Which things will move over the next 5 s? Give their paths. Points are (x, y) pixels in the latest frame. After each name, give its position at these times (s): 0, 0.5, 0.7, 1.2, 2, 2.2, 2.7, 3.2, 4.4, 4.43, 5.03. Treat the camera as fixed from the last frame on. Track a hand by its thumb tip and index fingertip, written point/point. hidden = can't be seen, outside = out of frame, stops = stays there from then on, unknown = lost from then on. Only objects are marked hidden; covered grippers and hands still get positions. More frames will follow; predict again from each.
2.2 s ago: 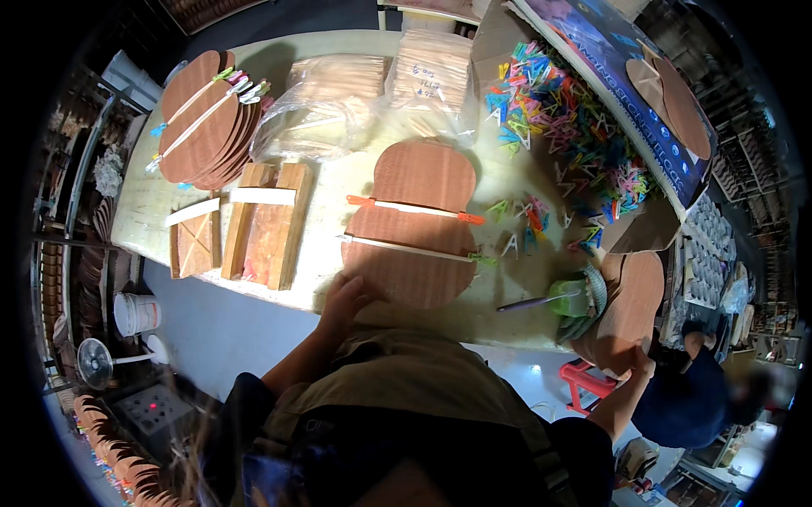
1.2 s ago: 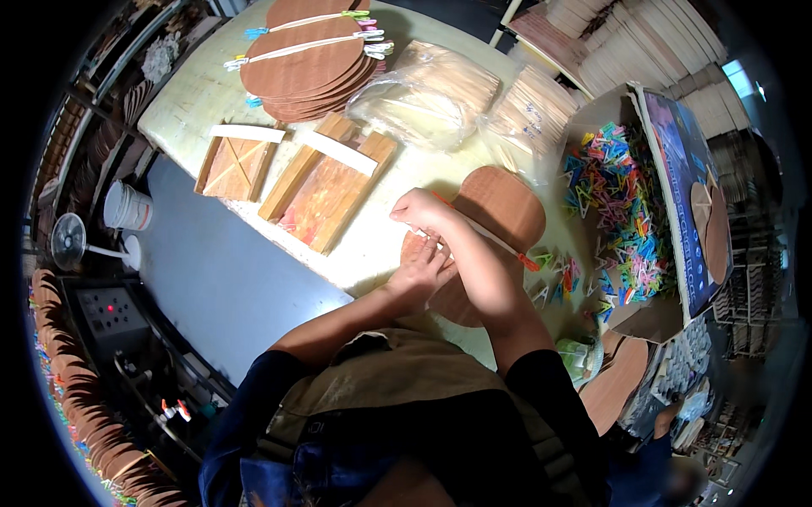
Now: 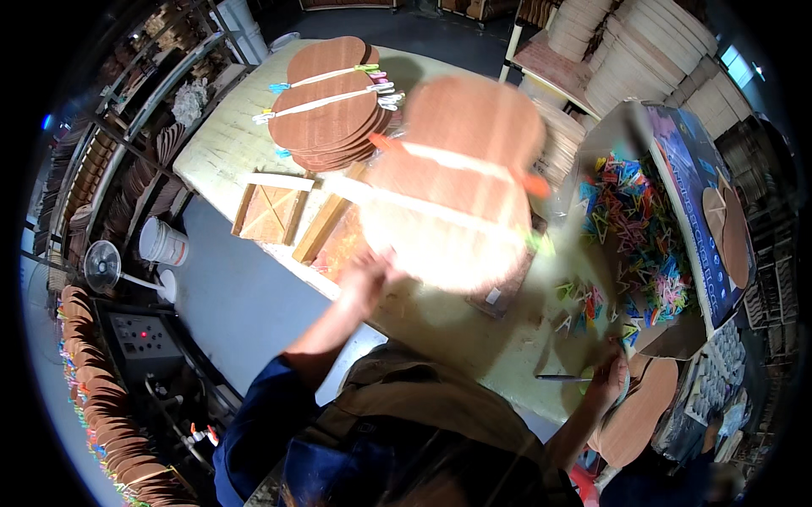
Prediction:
guitar-shaped wooden panel with clipped braces: (454, 184) (323, 85) stops
guitar-shaped wooden panel: (638, 409) (638, 409) (638, 409) (627, 403) (582, 335) (506, 293) (498, 282) stops
short pale wooden brace strip: hidden hidden hidden hidden hidden hidden hidden (354, 207) (506, 267) (506, 267) (500, 264)
yellow-green clothespin: (565, 290) (565, 290) (565, 290) (565, 290) (565, 290) (565, 290) (565, 290) (565, 290) hidden hidden (501, 222)
left hand: (385, 249)/(385, 231) (281, 121)/(277, 125) (299, 122)/(274, 125) (564, 425)/(597, 422) (536, 343)/(539, 323) (461, 285)/(464, 274) (374, 228)/(367, 223) (347, 200)/(349, 203) (513, 273)/(513, 274) (513, 273)/(513, 274) (517, 275)/(521, 272)
right hand: (620, 360)/(617, 343) (608, 384)/(606, 376) (608, 406)/(610, 398) (631, 447)/(634, 455) (592, 412)/(593, 407) (560, 348)/(564, 334) (563, 332)/(569, 321) (544, 325)/(551, 310) (567, 276)/(568, 270) (568, 271)/(569, 266) (498, 218)/(503, 214)

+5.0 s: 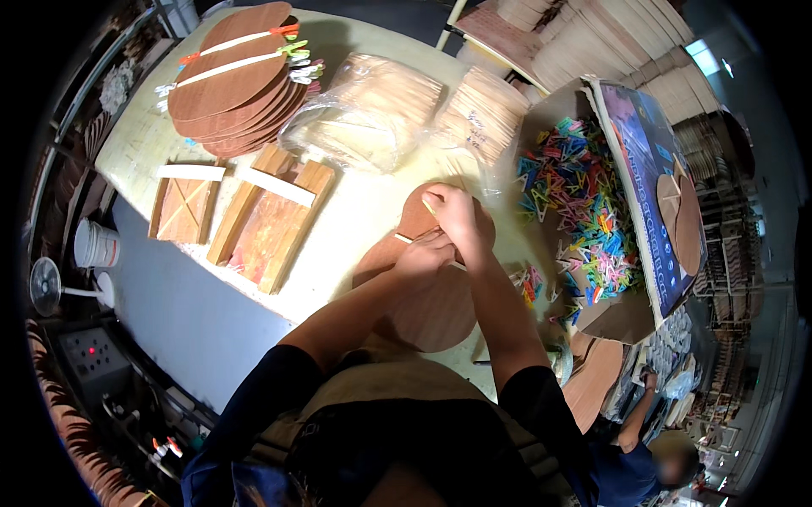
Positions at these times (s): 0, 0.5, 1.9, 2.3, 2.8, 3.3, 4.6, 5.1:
long pale wooden brace strip: hidden hidden hidden (198, 174) (200, 141) (422, 291) (414, 288) (412, 286)
yellow-green clothespin: (429, 203) (385, 218) (390, 228) stops
orange clothespin: hidden hidden hidden hidden hidden (507, 314) (436, 220) (416, 208)
left hand: (448, 261)/(452, 257) (445, 261)/(458, 251) (257, 189)/(251, 179) (190, 175)/(197, 181) (199, 172)/(202, 170) (417, 289)/(420, 290) (416, 292)/(421, 289) (418, 292)/(427, 284)
right hand: (427, 197)/(432, 192) (371, 209)/(370, 207) (503, 289)/(517, 279) (530, 304)/(530, 305) (515, 329)/(515, 329) (498, 322)/(496, 321) (450, 230)/(451, 218) (416, 204)/(432, 195)

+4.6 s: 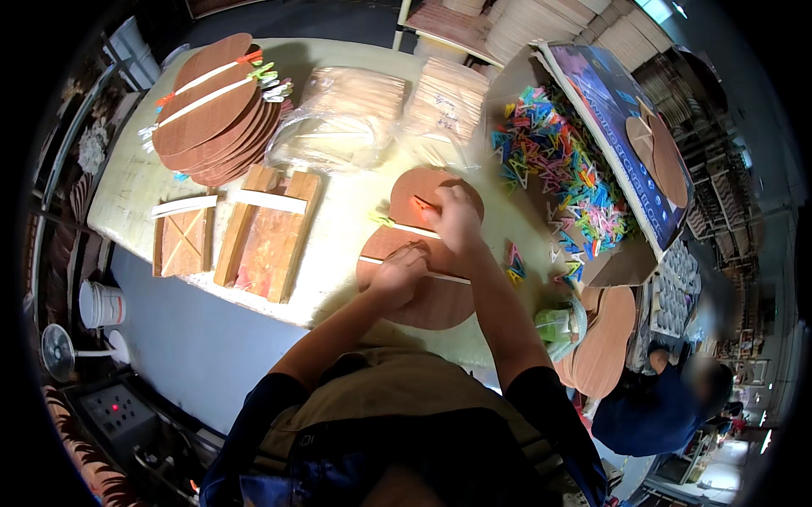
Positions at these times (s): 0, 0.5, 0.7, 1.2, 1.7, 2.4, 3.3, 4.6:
guitar-shaped wooden panel: (422, 250) (422, 250) (422, 250) (422, 250) (422, 250) (422, 250) (202, 88) (201, 87)
guitar-shaped wooden panel: (605, 342) (605, 342) (605, 342) (605, 342) (605, 342) (604, 339) (628, 339) (419, 248)
short pale wooden brace strip: (426, 233) (426, 233) (426, 233) (426, 233) (426, 233) (431, 234) (200, 70) (202, 68)
long pale wooden brace strip: (416, 271) (413, 270) (412, 269) (402, 266) (417, 271) (425, 273) (200, 92) (199, 88)
white clothespin: (479, 246) (479, 246) (479, 246) (479, 246) (481, 246) (484, 247) (244, 46) (245, 45)
yellow-green clothespin: (382, 219) (382, 219) (382, 219) (382, 219) (382, 219) (381, 220) (156, 97) (158, 93)
orange clothespin: (424, 204) (403, 197) (388, 204) (346, 224) (353, 253) (348, 252) (143, 131) (140, 125)
white clothespin: hidden hidden hidden (446, 218) (431, 209) (491, 288) (258, 59) (261, 56)
left hand: (419, 275)/(423, 271) (420, 274)/(428, 265) (421, 273)/(429, 264) (422, 274)/(434, 263) (421, 273)/(423, 270) (376, 306)/(377, 299) (167, 142)/(171, 144) (254, 202)/(256, 204)
right hand: (439, 211)/(437, 200) (402, 194)/(415, 182) (396, 185)/(417, 172) (341, 230)/(338, 227) (424, 203)/(423, 195) (599, 363)/(613, 368) (633, 382)/(628, 368) (483, 278)/(483, 269)

